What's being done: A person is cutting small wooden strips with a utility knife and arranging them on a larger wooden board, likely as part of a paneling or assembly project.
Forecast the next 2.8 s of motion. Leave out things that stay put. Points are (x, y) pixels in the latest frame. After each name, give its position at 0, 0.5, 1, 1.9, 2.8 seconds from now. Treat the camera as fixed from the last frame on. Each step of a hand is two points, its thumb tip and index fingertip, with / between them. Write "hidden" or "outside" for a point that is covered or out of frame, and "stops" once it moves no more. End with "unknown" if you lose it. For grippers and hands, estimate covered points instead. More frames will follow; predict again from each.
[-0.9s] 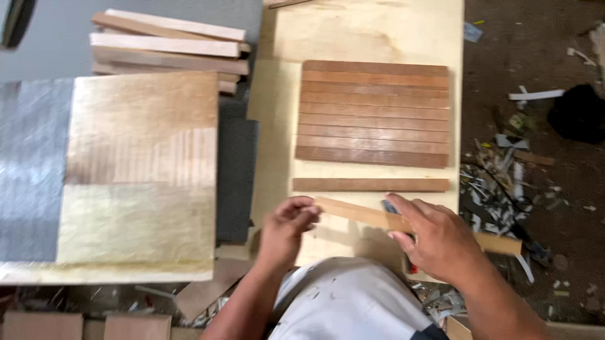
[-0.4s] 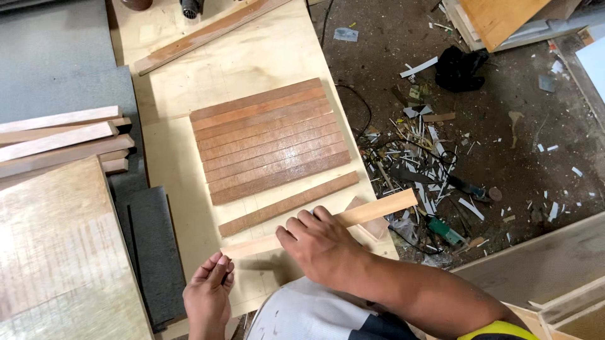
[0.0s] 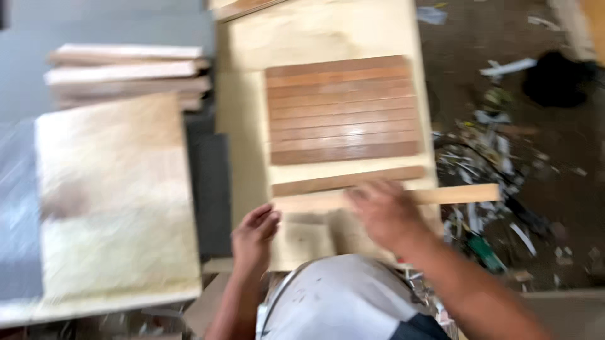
long light wooden veneer strip: (386, 198) (359, 191) (359, 186) (347, 178) (354, 176)
left hand: (278, 216)/(269, 206) (267, 206)/(269, 210) (257, 209)/(255, 203) (267, 203)/(269, 197) (272, 199)/(269, 199)
right hand: (355, 207)/(349, 196) (350, 202)/(344, 187) (349, 197)/(344, 179) (339, 192)/(333, 175) (341, 190)/(334, 177)

